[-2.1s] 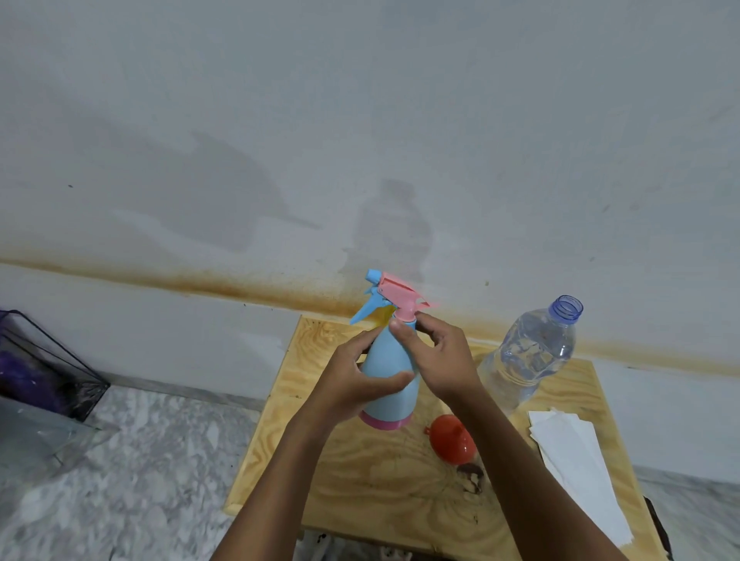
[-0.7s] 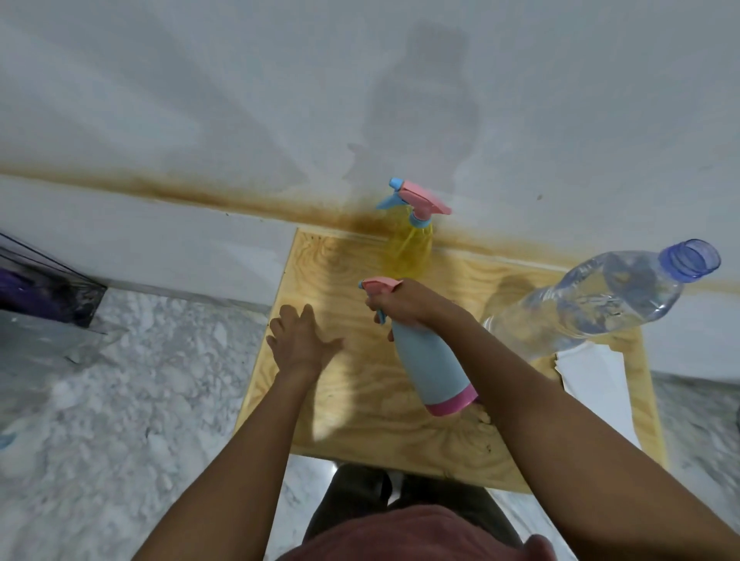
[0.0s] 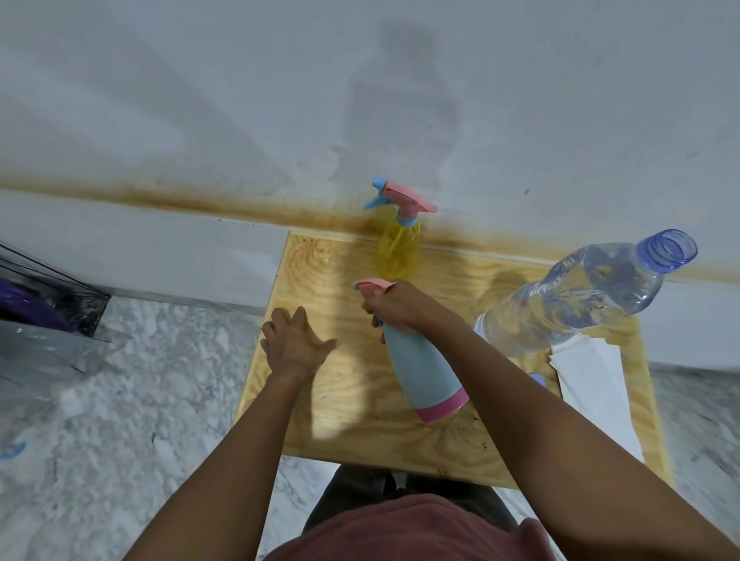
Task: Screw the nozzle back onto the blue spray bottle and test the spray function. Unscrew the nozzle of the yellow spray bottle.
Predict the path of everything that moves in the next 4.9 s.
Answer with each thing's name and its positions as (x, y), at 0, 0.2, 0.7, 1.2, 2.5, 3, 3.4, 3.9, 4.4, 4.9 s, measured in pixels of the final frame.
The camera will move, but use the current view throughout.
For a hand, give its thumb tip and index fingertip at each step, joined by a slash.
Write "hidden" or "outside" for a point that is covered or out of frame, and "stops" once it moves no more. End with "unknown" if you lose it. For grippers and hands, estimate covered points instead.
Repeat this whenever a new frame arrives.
blue spray bottle: (419, 361) (424, 360) (375, 312) (319, 229) (327, 235) stops
yellow spray bottle body: (399, 249) (399, 249) (399, 249) (399, 249) (386, 290) (397, 317) (408, 337) (403, 342) (401, 324) (403, 323)
pink and blue spray nozzle with tube: (405, 199) (405, 199) (405, 199) (405, 199) (400, 217) (419, 229) (417, 234) (409, 258) (433, 221) (420, 224)
left hand: (342, 340)/(304, 319) (341, 341)/(302, 316) (396, 325)/(371, 283) (335, 236)/(309, 208) (415, 308)/(375, 262) (438, 335)/(403, 272) (435, 341)/(415, 282) (430, 344)/(408, 287) (435, 330)/(415, 269) (432, 328)/(417, 271)
right hand: (369, 304)/(358, 292) (370, 300)/(368, 299) (332, 267)/(334, 259) (397, 246)/(412, 238) (388, 259)/(404, 242) (396, 267)/(406, 259) (397, 270)/(397, 266) (406, 274)/(408, 255) (397, 257)/(406, 236) (394, 260)/(415, 232)

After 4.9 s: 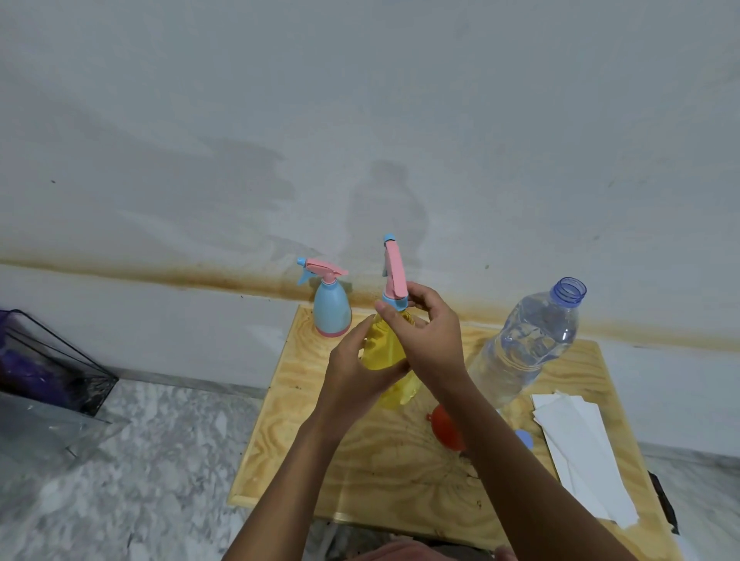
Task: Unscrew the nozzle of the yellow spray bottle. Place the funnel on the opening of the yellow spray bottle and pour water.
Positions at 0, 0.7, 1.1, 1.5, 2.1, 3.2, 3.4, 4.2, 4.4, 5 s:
yellow spray bottle body: (388, 353) (380, 380) (380, 393) (380, 396) (379, 396) (384, 396) (386, 395) (386, 407) stops
pink and blue spray nozzle with tube: (395, 274) (470, 228) (413, 326) (403, 353) (399, 365) (403, 369) stops
red funnel: (446, 427) (446, 427) (446, 427) (446, 427) (446, 427) (450, 424) (444, 410) (411, 372) (396, 362) (392, 366)
left hand: (412, 358)/(397, 311) (401, 402)/(377, 363) (404, 410)/(375, 372) (403, 410)/(376, 364) (395, 404)/(380, 369) (403, 409)/(383, 374) (405, 407)/(386, 371) (396, 363)/(400, 350) (375, 344)/(379, 336) (369, 344)/(368, 341)
right hand: (380, 302)/(394, 284) (473, 260)/(467, 247) (422, 338)/(418, 339) (408, 360)/(408, 363) (415, 372)/(414, 367) (466, 414)/(468, 407) (458, 406)/(463, 395) (418, 334)/(414, 337) (424, 325)/(411, 331) (416, 357)/(409, 357)

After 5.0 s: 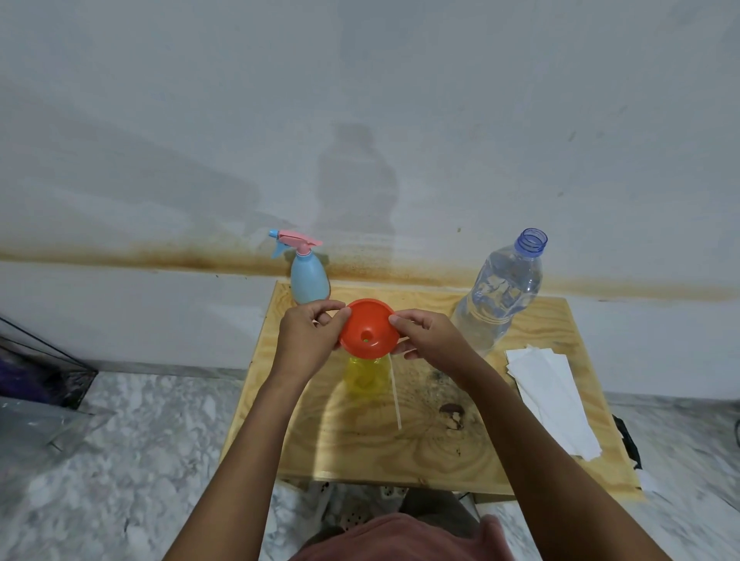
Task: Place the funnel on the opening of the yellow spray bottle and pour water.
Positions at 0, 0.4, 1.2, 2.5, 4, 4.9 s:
large clear water bottle: (497, 295) (497, 295) (497, 295) (495, 303) (483, 386) (486, 399)
left hand: (345, 308)/(344, 306) (343, 313)/(343, 305) (343, 314)/(348, 308) stops
right hand: (391, 317)/(384, 319) (392, 316)/(391, 318) (498, 309)/(543, 281) (489, 281)/(521, 248) (431, 333)/(421, 301) (424, 345)/(410, 321)

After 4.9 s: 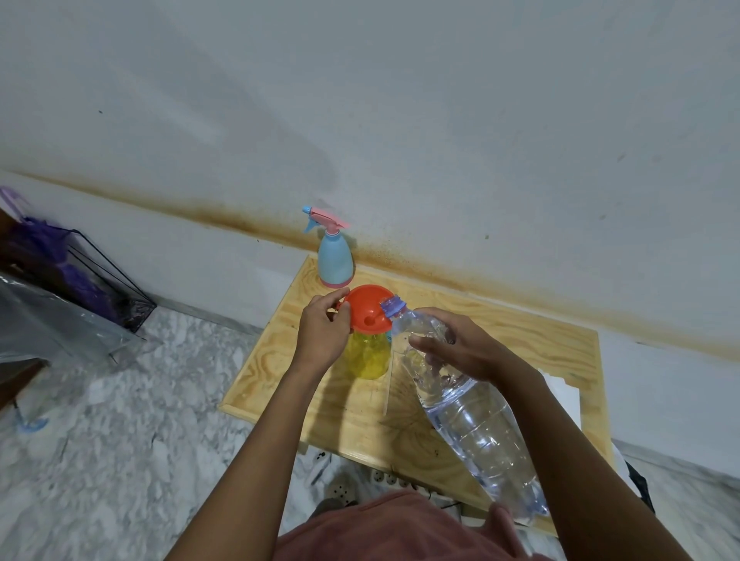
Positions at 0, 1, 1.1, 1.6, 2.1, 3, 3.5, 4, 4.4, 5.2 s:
large clear water bottle: (462, 405) (464, 407) (464, 406) (465, 408) (465, 411) (455, 362) (481, 294) (491, 294) (496, 287) (496, 287)
right hand: (411, 338)/(405, 313) (409, 338)/(405, 312) (409, 338)/(406, 318) (410, 338)/(407, 322) (406, 336)/(401, 323) (442, 321)/(447, 281) (483, 254)/(521, 233) (492, 263)/(538, 243) (489, 285)/(541, 274) (404, 311)/(399, 309)

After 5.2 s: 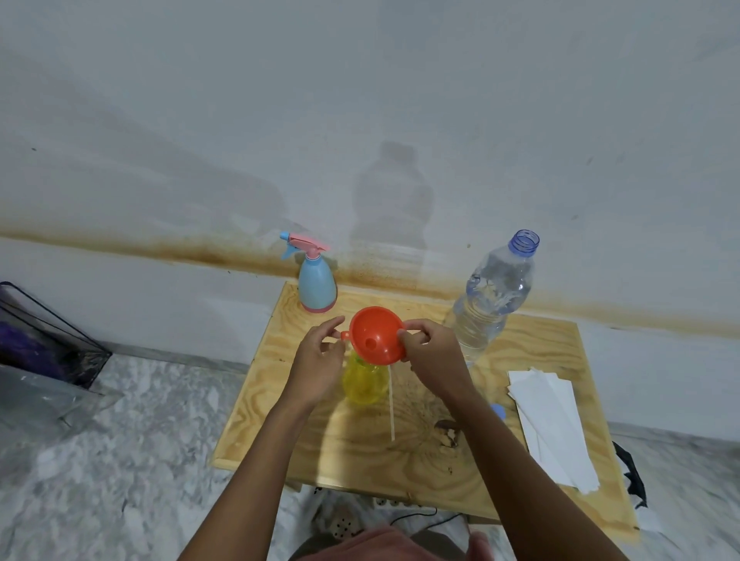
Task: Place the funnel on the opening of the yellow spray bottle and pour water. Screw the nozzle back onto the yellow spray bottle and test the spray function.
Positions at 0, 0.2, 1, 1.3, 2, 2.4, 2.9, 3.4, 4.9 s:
yellow spray bottle body: (364, 379) (367, 373) (370, 375) (369, 374) (366, 372) (365, 370) (360, 354) (358, 353) (359, 336)
pink and blue spray nozzle with tube: (395, 356) (395, 356) (395, 356) (395, 356) (374, 332) (376, 315) (428, 229) (427, 225) (364, 253)
red funnel: (377, 335) (404, 330) (430, 371) (425, 380) stops
left hand: (342, 336)/(346, 314) (369, 361)/(366, 328) (378, 362)/(376, 345) (378, 364)/(375, 344) (384, 385)/(365, 350) (382, 382)/(368, 350) (373, 369)/(360, 334) (375, 368)/(354, 326) (380, 336)/(366, 302)
right hand: (404, 331)/(398, 330) (427, 328)/(426, 322) (454, 393)/(450, 391) (453, 387)/(452, 383) (373, 348)/(396, 352) (387, 337)/(399, 347) (426, 255)/(425, 244) (417, 244)/(417, 229) (368, 281)/(364, 272)

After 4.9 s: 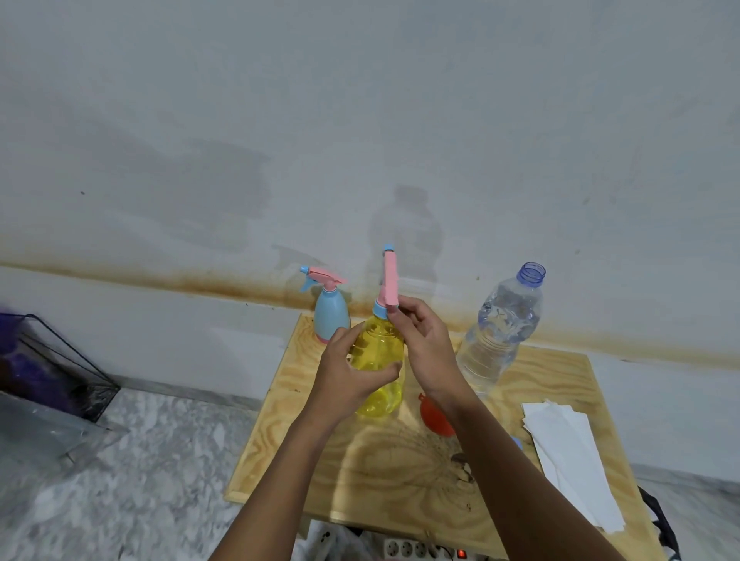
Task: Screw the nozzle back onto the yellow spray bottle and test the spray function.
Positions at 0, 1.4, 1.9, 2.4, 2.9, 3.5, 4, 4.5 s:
yellow spray bottle body: (378, 362) (385, 352) (388, 360) (410, 409) (426, 437) (418, 433) (420, 433) (399, 403)
pink and blue spray nozzle with tube: (390, 281) (390, 267) (400, 277) (394, 315) (376, 352) (371, 350) (375, 348) (401, 329)
left hand: (398, 362)/(385, 329) (409, 350)/(396, 322) (410, 364)/(401, 330) (369, 391)/(346, 362) (347, 424)/(311, 396) (347, 423)/(310, 395) (346, 424)/(309, 394) (410, 427)/(398, 376)
right hand: (388, 309)/(383, 301) (391, 296)/(386, 286) (386, 298)/(387, 279) (376, 322)/(370, 323) (364, 362)/(362, 366) (363, 357)/(359, 366) (362, 355)/(358, 353) (386, 337)/(382, 331)

